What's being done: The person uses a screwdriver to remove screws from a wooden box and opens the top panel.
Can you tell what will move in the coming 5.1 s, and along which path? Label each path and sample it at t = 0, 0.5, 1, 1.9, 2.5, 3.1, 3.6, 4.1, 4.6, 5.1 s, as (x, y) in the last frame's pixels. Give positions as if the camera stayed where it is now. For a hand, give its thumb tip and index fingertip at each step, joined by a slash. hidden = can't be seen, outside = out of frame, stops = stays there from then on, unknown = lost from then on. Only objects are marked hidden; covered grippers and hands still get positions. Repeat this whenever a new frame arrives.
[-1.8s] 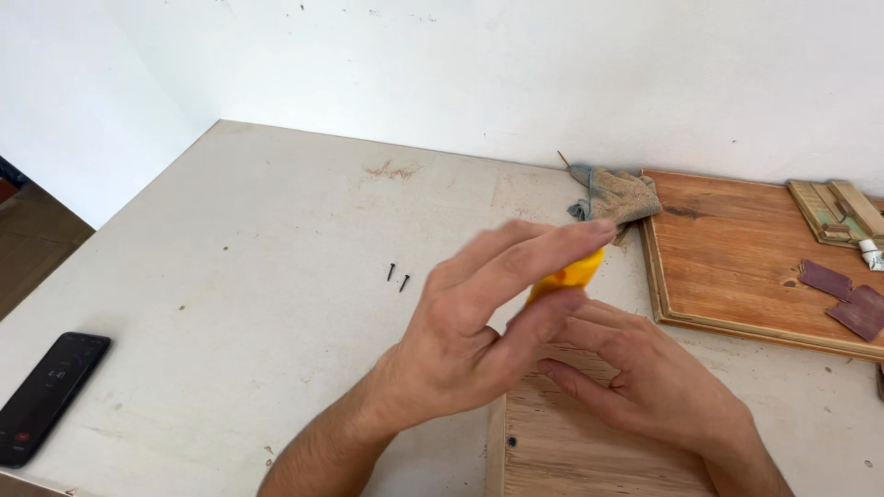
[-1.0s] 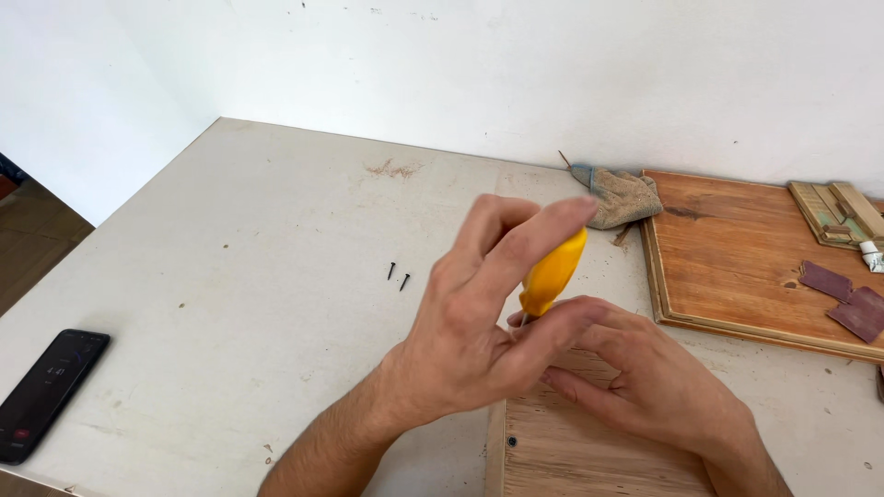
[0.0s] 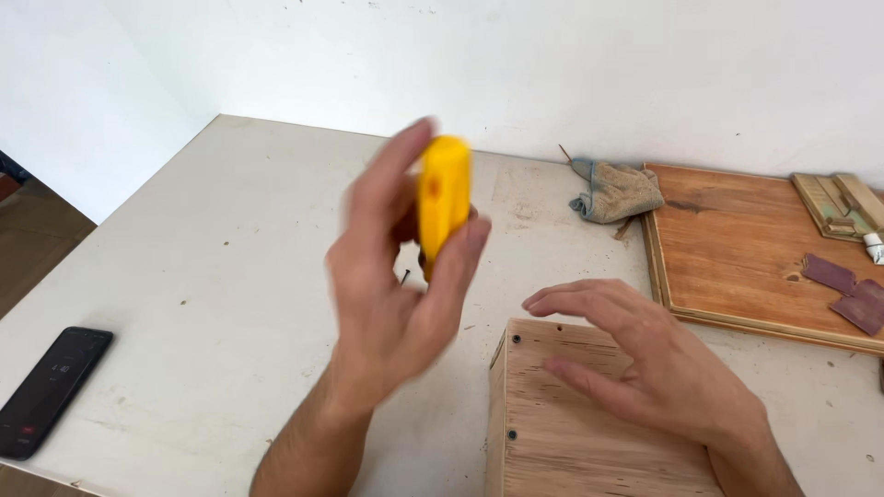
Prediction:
yellow-handled screwdriver: (442, 221) (471, 329) (432, 397) stops
left hand: (500, 223)/(453, 139) (492, 303)/(492, 286) (512, 333)/(523, 335) (513, 328)/(502, 342) (510, 332)/(502, 337) (517, 330)/(492, 338) (522, 333)/(498, 338) (529, 330)/(491, 337) (521, 314)/(506, 322) (383, 235)/(396, 247)
right hand: (548, 364)/(527, 316) (538, 363)/(519, 336) (546, 355)/(545, 349) (543, 353)/(529, 322) (542, 352)/(537, 331) (542, 351)/(528, 326) (540, 352)/(532, 333) (541, 352)/(527, 326) (545, 354)/(525, 316) (546, 359)/(525, 316)

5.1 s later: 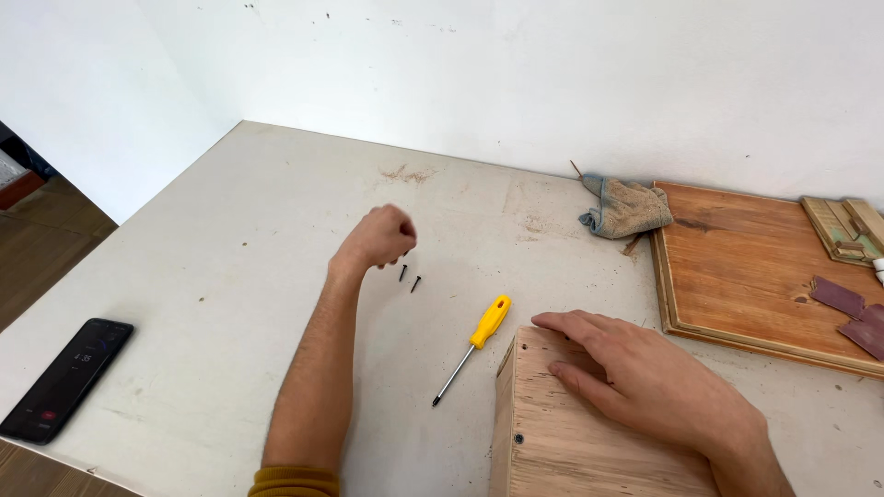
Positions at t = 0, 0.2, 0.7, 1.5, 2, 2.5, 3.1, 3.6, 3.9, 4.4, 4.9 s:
yellow-handled screwdriver: (478, 341) (478, 341) (478, 341) (478, 251) (519, 285) (562, 312) (569, 310) (580, 311) (584, 331) (575, 331) (576, 333)
plywood box: (605, 442) (605, 442) (605, 442) (603, 426) (612, 408) stops
black screw: hidden (391, 266) (412, 281) stops
black screw: (518, 438) (518, 438) (518, 438) (518, 438) (518, 438) (553, 398) (550, 395) (542, 399) (539, 396) hidden hidden
left hand: (397, 241)/(409, 253) (383, 257)/(393, 265) (401, 250)/(404, 256) (491, 252)/(495, 229) (529, 287)/(516, 198) (571, 324)/(574, 238) (579, 332)/(585, 246) (584, 337)/(597, 252) (577, 340)/(613, 268) (610, 339)/(602, 281) (628, 351)/(606, 281)
right hand: (554, 365)/(535, 323) (555, 368)/(535, 326) (587, 392)/(567, 350) (490, 489)/(494, 456) (583, 486)/(562, 454) (588, 441)/(550, 396) (579, 444)/(536, 378) (581, 447)/(540, 385) (578, 441)/(543, 393) (575, 429)/(551, 389) (575, 413)/(571, 390)

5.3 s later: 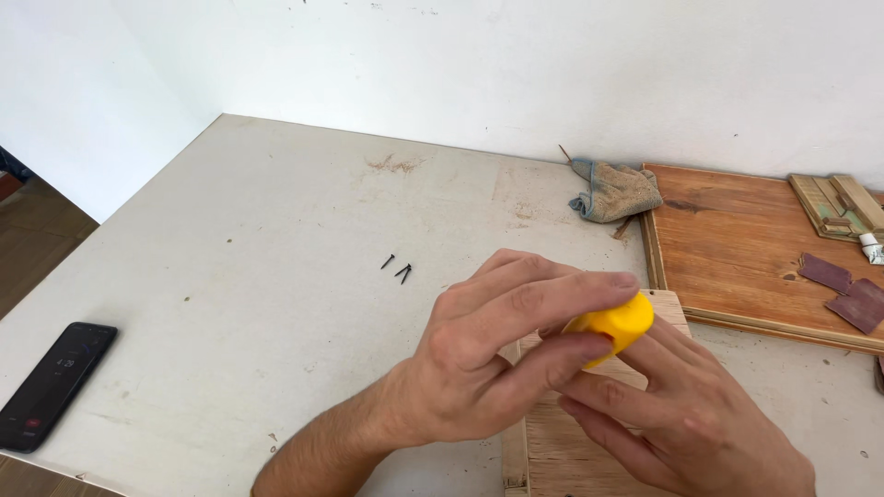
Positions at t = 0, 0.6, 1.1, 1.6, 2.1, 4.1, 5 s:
yellow-handled screwdriver: (605, 331) (572, 321) (582, 298) (589, 343) (553, 340) hidden hidden
left hand: (596, 326)/(616, 276) (625, 338)/(602, 279) (609, 319)/(609, 245) (627, 355)/(635, 303) (614, 369)/(606, 301) outside/(594, 491) unknown
right hand: (573, 396)/(563, 376) (562, 422)/(556, 382) (579, 428)/(550, 373) (585, 412)/(567, 392) (581, 411)/(558, 377) outside/(563, 482) outside

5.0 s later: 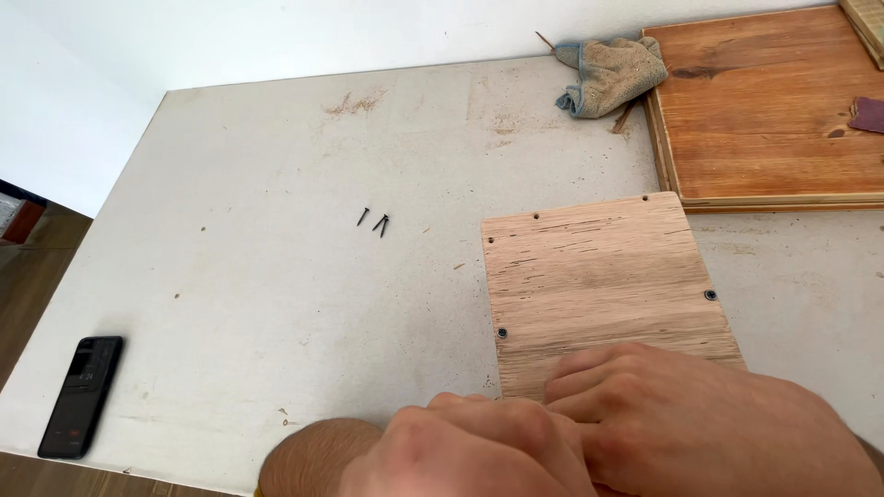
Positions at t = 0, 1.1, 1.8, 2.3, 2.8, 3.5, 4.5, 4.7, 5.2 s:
yellow-handled screwdriver: hidden outside outside outside (486, 483) (530, 482) (558, 493) outside (580, 483)
right hand: outside (584, 466)/(527, 437) (574, 462)/(546, 448) (552, 481)/(512, 416) outside/(528, 420) (599, 487)/(581, 435) outside/(554, 436) outside/(541, 457) outside/(524, 451)

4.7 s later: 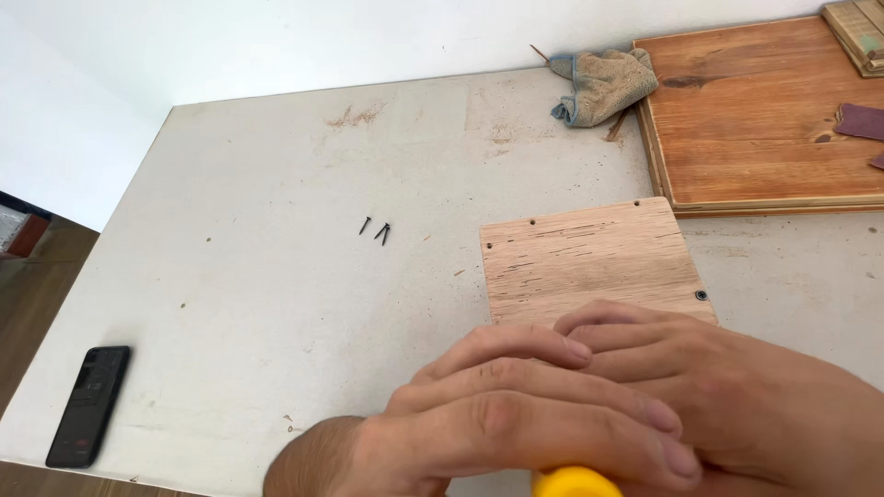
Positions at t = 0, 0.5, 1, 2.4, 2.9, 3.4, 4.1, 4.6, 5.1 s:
yellow-handled screwdriver: (573, 485) (565, 486) outside hidden hidden (438, 269) stops
black screw: hidden hidden hidden hidden hidden hidden hidden (382, 186) (361, 209)
left hand: (547, 473)/(598, 421) outside/(638, 461) outside (519, 273)/(504, 270) (521, 281)/(536, 265) (558, 304)/(563, 282) (525, 352)/(564, 327) (376, 197)/(385, 204) (359, 206)/(368, 209)
right hand: (598, 483)/(530, 445) outside/(514, 438) (559, 462)/(514, 449) unknown

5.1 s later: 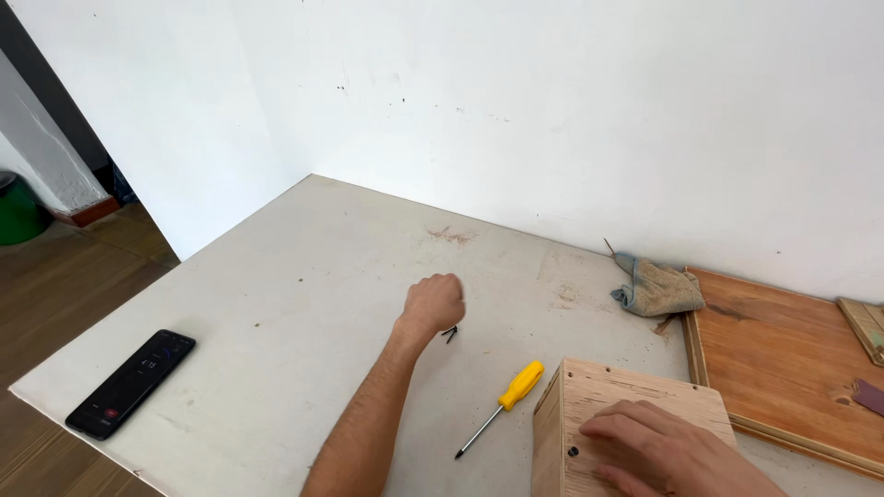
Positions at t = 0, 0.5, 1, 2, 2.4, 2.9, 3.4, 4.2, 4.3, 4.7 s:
yellow-handled screwdriver: (506, 403) (506, 403) (506, 403) (506, 403) (506, 403) (506, 403) (509, 400) (534, 298) (520, 299) (452, 324)
plywood box: (638, 449) (638, 449) (638, 449) (638, 449) (638, 449) (638, 449) (638, 449) (663, 462) (658, 467) (638, 476)
black screw: (473, 308) (453, 319) (453, 319) (453, 319) (453, 319) (453, 319) (453, 319) hidden hidden hidden
left hand: (445, 305)/(451, 310) (562, 456)/(567, 466) (576, 450)/(562, 454) (584, 451)/(563, 454) (517, 322)/(515, 336) (419, 302)/(430, 295) (516, 365)/(517, 358) (528, 311)/(507, 248) (515, 310)/(489, 246) (484, 344)/(437, 270)
right hand: (598, 470)/(582, 433) (604, 466)/(595, 453) (597, 474)/(589, 453) (598, 473)/(597, 460) (598, 473)/(592, 453) (602, 472)/(596, 451) (706, 411)/(686, 401) (655, 394)/(639, 390) (661, 395)/(646, 396) outside/(703, 417)

